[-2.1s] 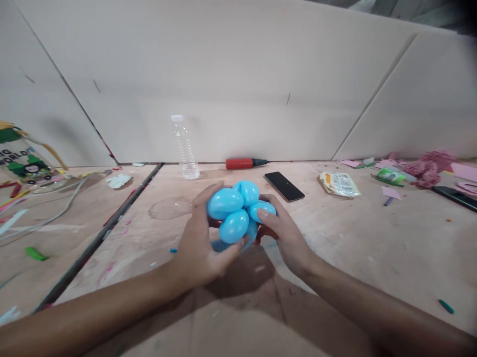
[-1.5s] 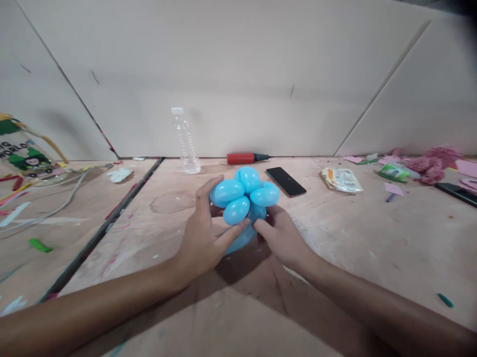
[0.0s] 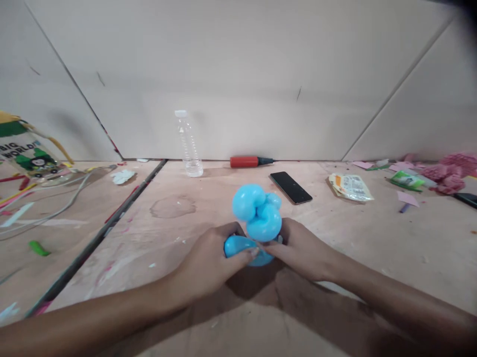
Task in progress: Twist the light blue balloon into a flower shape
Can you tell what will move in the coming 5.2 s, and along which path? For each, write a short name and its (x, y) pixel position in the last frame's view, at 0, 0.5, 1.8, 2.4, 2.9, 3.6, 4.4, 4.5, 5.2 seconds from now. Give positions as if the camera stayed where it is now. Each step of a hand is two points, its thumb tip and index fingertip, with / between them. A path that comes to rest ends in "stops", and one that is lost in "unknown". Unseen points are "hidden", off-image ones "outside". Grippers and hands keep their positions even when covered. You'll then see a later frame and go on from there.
light blue twisted balloon: (256, 222) (243, 212) (223, 200) (226, 209) (227, 211) (231, 209) (234, 217) (235, 220) (248, 227)
left hand: (255, 249)/(254, 244) (231, 229)/(232, 192) (237, 212)/(232, 190) (233, 225)/(234, 202) (236, 233)/(235, 201) (228, 220)/(239, 198) (232, 231)/(243, 208) (232, 231)/(243, 209) (237, 247)/(257, 232)
right hand: (260, 240)/(256, 241) (263, 224)/(254, 216) (246, 214)/(234, 195) (242, 219)/(233, 204) (244, 218)/(235, 203) (241, 216)/(243, 219) (241, 227)/(244, 230) (241, 224)/(241, 229) (259, 237)/(256, 239)

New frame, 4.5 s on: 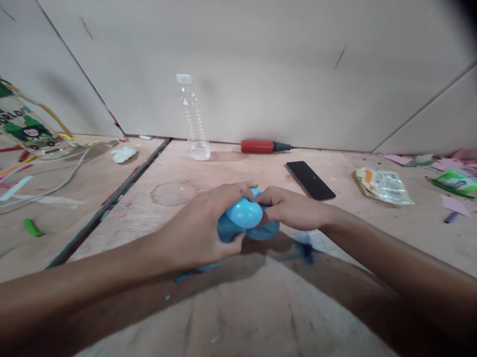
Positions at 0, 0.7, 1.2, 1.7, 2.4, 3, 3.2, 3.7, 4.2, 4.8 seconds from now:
light blue twisted balloon: (245, 218) (260, 227) (265, 237) (253, 212) (260, 228) (253, 209) (248, 213) (258, 217) (260, 224) (267, 228)
left hand: (241, 232)/(257, 206) (246, 249)/(272, 236) (259, 270)/(278, 276) (245, 232)/(260, 224) (250, 251)/(262, 253) (259, 233)/(255, 178) (263, 221)/(250, 181) (266, 252)/(266, 189) (254, 245)/(269, 226) (253, 245)/(270, 242)
right hand: (253, 225)/(252, 230) (273, 242)/(270, 243) (274, 241)/(272, 251) (262, 244)/(255, 209) (280, 219)/(287, 274) (269, 226)/(265, 216) (253, 249)/(254, 217) (264, 232)/(267, 205) (275, 241)/(269, 224) (277, 235)/(278, 223)

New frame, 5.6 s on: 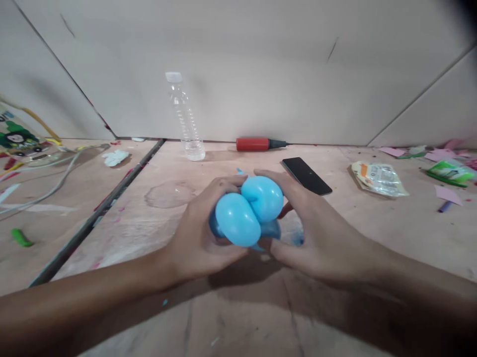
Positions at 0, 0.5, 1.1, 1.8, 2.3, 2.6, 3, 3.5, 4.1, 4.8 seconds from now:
light blue twisted balloon: (248, 210) (244, 211) (246, 205) (250, 234) (250, 207) (250, 218) (244, 204) (245, 211) (238, 199) (237, 195)
left hand: (258, 236)/(250, 203) (265, 224)/(243, 174) (255, 205)/(244, 186) (246, 246)/(249, 229) (251, 198)/(242, 187) (258, 212)/(249, 202) (251, 196)/(238, 191) (249, 200)/(233, 196) (243, 194)/(221, 188) (241, 196)/(222, 183)
right hand: (260, 242)/(249, 184) (259, 233)/(248, 186) (264, 236)/(257, 208) (259, 234)/(253, 218) (250, 223)/(256, 188) (248, 235)/(252, 204) (247, 233)/(258, 173) (249, 228)/(263, 171) (241, 234)/(251, 206) (276, 189)/(279, 182)

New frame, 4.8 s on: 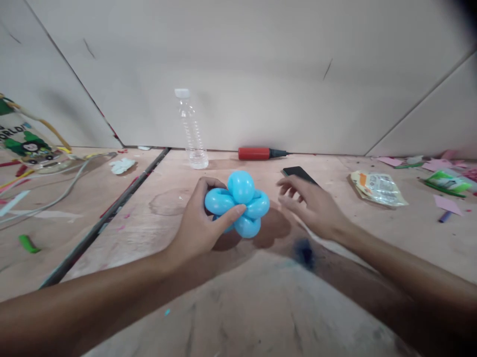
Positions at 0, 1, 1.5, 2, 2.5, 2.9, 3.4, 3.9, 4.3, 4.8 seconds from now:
black smartphone: (300, 176) (292, 188) (296, 183) (292, 198) stops
left hand: (244, 205)/(225, 192) (234, 194)/(227, 193) (239, 198)/(232, 194) (239, 202)/(232, 196) stops
right hand: (277, 198)/(280, 191) (289, 195)/(284, 178) (306, 169)/(283, 176) (295, 172)/(283, 185) (298, 191)/(289, 181) (300, 189)/(294, 192) (296, 190)/(287, 186) (298, 188)/(291, 188) (300, 190)/(294, 195) (299, 191)/(299, 184)

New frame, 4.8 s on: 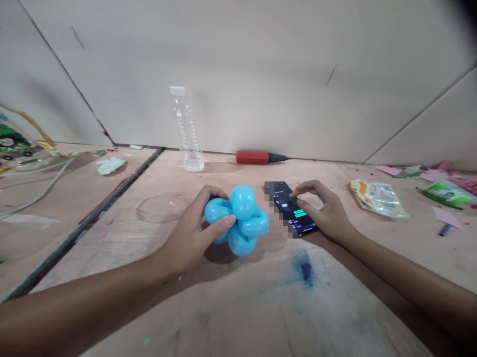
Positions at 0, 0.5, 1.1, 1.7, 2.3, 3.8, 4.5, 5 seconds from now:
right hand: (299, 200)/(299, 192) (294, 202)/(294, 199) (296, 202)/(294, 199) (294, 204)/(292, 201) (294, 205)/(290, 201) (290, 206)/(289, 190) (293, 206)/(288, 195) (294, 201)/(294, 192)

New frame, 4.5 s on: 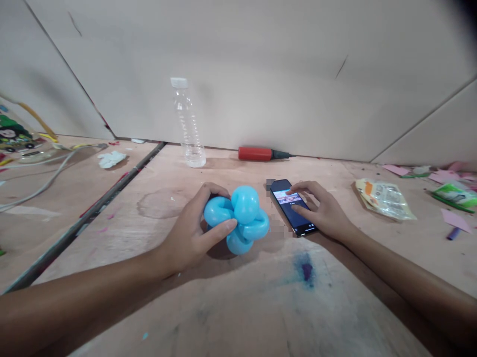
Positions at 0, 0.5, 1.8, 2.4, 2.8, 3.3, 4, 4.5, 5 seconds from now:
light blue twisted balloon: (239, 218) (240, 218) (240, 219) (247, 226) (243, 224) stops
left hand: (237, 219)/(229, 202) (238, 220)/(230, 201) (237, 220)/(229, 202) (245, 242)/(234, 210) (238, 232)/(232, 209) stops
right hand: (295, 205)/(291, 193) (296, 199)/(297, 191) (296, 202)/(295, 185) (279, 246)/(274, 221) (305, 215)/(301, 207) (308, 214)/(304, 200) (306, 213)/(303, 205) (306, 212)/(302, 206) (310, 213)/(306, 209)

